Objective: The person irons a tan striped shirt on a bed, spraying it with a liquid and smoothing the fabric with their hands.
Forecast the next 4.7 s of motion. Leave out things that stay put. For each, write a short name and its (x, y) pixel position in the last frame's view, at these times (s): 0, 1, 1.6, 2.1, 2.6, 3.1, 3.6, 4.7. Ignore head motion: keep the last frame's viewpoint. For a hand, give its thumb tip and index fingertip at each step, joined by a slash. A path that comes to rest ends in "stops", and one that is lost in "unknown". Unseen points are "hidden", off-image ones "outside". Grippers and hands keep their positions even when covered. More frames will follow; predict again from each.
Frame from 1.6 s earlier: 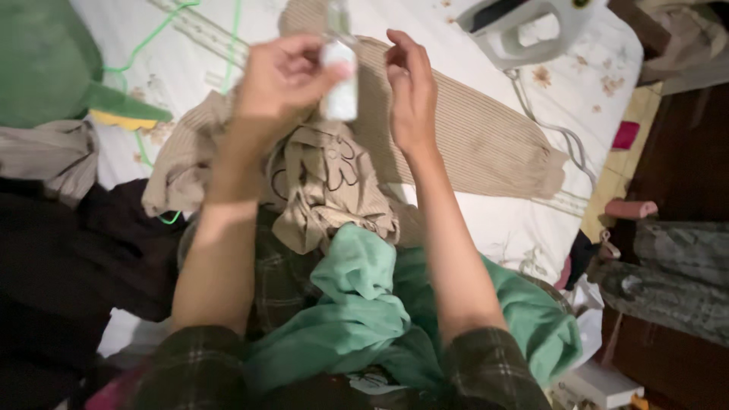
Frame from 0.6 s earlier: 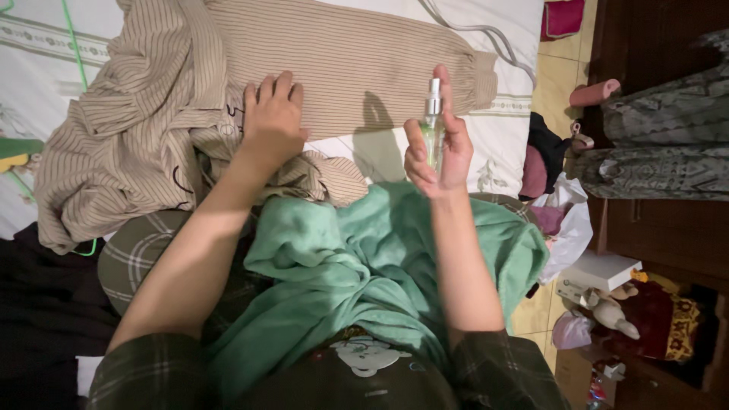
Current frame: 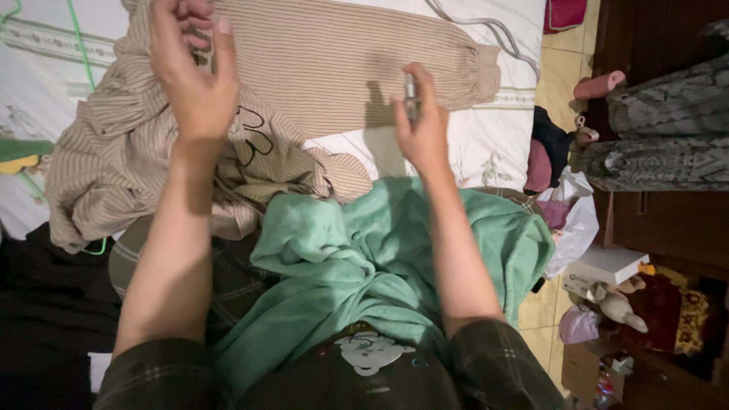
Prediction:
small clear spray bottle: (411, 100) (501, 135) (400, 92) (410, 132) (343, 55) outside hidden hidden
white electric iron: outside outside outside outside outside outside outside (373, 69)
tan striped shirt: (253, 108) (253, 108) (253, 108) (253, 108) (253, 108) (253, 108) (253, 108) (219, 90)
left hand: (222, 28)/(203, 9) (219, 40)/outside (192, 15)/outside (187, 10)/outside (223, 33)/(219, 24) outside unknown
right hand: (395, 97)/(408, 64) (531, 100)/(494, 127) (404, 51)/(393, 94) (410, 98)/(408, 134) (342, 9)/(343, 60) outside outside (352, 47)/(391, 57)

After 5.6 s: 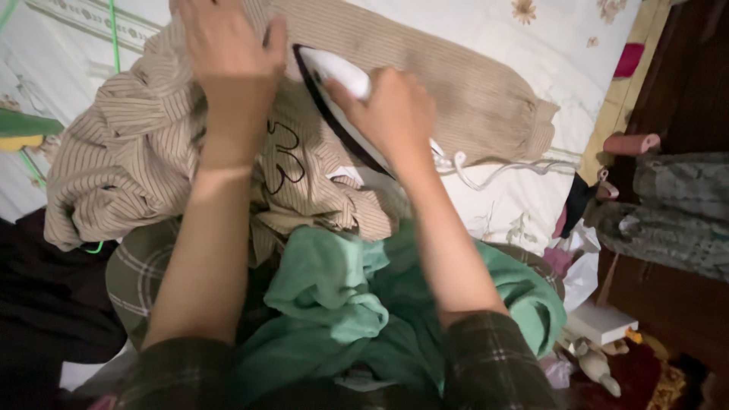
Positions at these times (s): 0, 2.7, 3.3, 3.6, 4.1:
white electric iron: (353, 108) (389, 78) (372, 81) (393, 138) (381, 146)
tan striped shirt: (273, 120) (262, 127) (248, 122) (238, 121) (234, 125)
left hand: (262, 21)/outside (214, 9)/(200, 4) (308, 135)/(308, 114) (308, 123)/(306, 115) (297, 57)/(291, 30)
right hand: (326, 82)/(374, 98) (368, 25)/(410, 45) (355, 8)/(393, 28) (373, 118)/(412, 129) (366, 134)/(405, 145)

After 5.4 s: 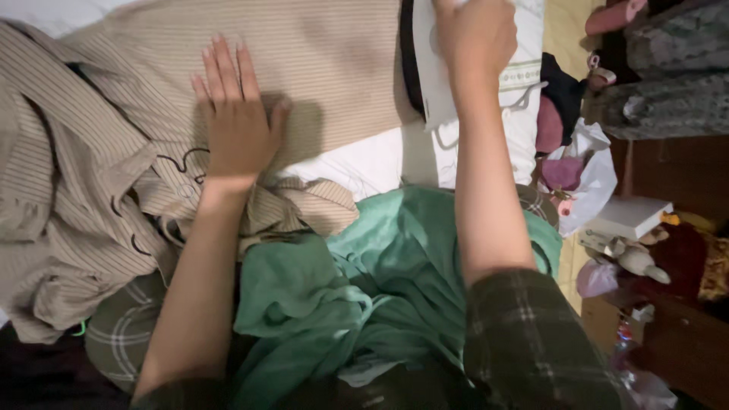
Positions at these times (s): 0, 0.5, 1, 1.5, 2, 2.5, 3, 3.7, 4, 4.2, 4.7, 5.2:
white electric iron: (435, 57) (440, 62) (406, 97) (353, 65) (351, 52) (437, 55) (384, 109) (359, 67) (380, 68) (382, 65) (359, 102) (468, 86)
right hand: outside/(470, 13) (442, 4)/(480, 24) (393, 53)/(431, 72) (330, 25)/(381, 47) (331, 17)/(381, 33) (430, 4)/(472, 28) (369, 86)/(403, 78) (332, 51)/(384, 37) (363, 67)/(408, 43) (370, 69)/(422, 52) (335, 123)/(364, 88) (443, 73)/(483, 62)

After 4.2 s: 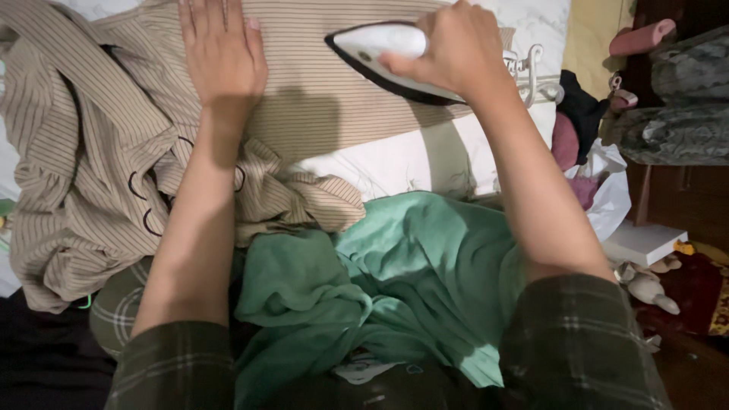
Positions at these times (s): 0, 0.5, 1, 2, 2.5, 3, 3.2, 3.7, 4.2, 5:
white electric iron: (401, 59) (383, 94) (496, 88) (572, 69) (538, 19) outside outside outside (308, 156) (308, 156)
tan striped shirt: (188, 125) (188, 125) (188, 125) (188, 125) (188, 125) (188, 125) (188, 125) (188, 125) (139, 211) (98, 249)
left hand: (253, 24)/outside (201, 17)/outside (303, 66)/(271, 20) (278, 43)/(232, 5) (282, 41)/(235, 2) (286, 46)/(236, 9) (282, 46)/(232, 9) (288, 159)/(270, 117) (54, 209)/outside (29, 170)/(53, 127)
right hand: (389, 65)/(440, 52) (352, 115)/(382, 83) (460, 74)/(500, 66) (546, 32)/(580, 48) unknown

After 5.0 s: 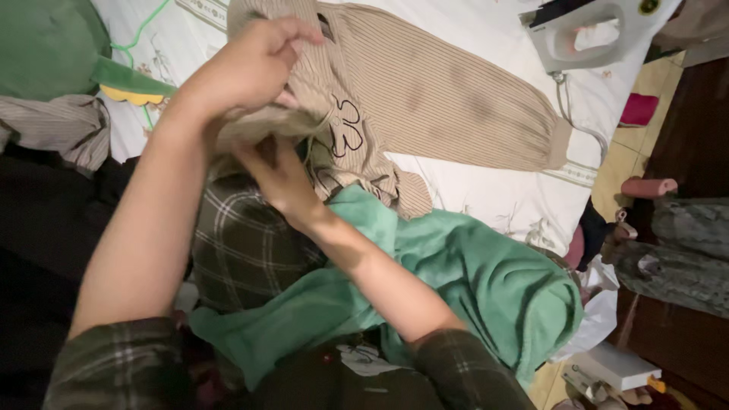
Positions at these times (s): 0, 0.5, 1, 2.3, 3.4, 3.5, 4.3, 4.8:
tan striped shirt: (347, 102) (366, 127) (384, 113) (386, 125) (380, 112) (386, 112) (386, 108) (397, 106)
left hand: (296, 47)/(320, 30) (293, 21)/(286, 1) (299, 8)/(294, 9) (376, 60)/(376, 51) unknown
right hand: (243, 149)/(241, 128) (382, 178)/(347, 178) (601, 183)/(587, 175) (535, 185)/(541, 202) (603, 134)/(602, 133) (597, 135)/(596, 145) (599, 128)/(603, 124) (497, 202)/(496, 194)

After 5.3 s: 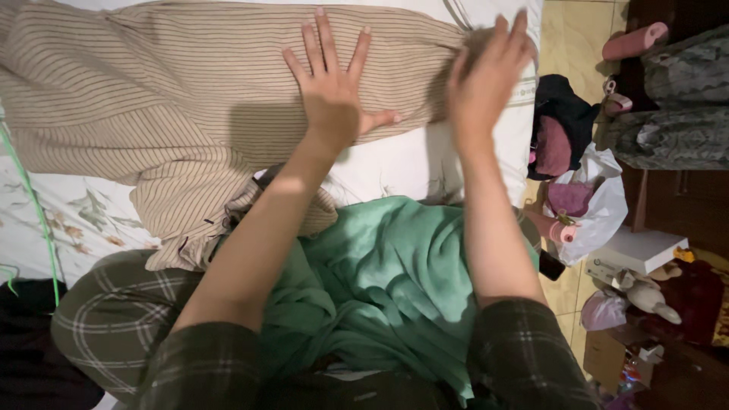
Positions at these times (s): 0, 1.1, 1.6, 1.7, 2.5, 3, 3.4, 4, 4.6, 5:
small clear spray bottle: hidden hidden hidden hidden hidden hidden hidden (280, 68) (327, 146) (433, 131)
tan striped shirt: (245, 102) (233, 124) (232, 129) (234, 128) (261, 102) stops
left hand: (398, 117)/(362, 26) (194, 74)/(157, 21) (83, 34)/(62, 53) unknown
right hand: (468, 46)/(489, 22) (209, 74)/(205, 20) (191, 106)/(181, 34) (191, 106)/(181, 34) (334, 64)/(362, 6) (384, 63)/(420, 12) unknown

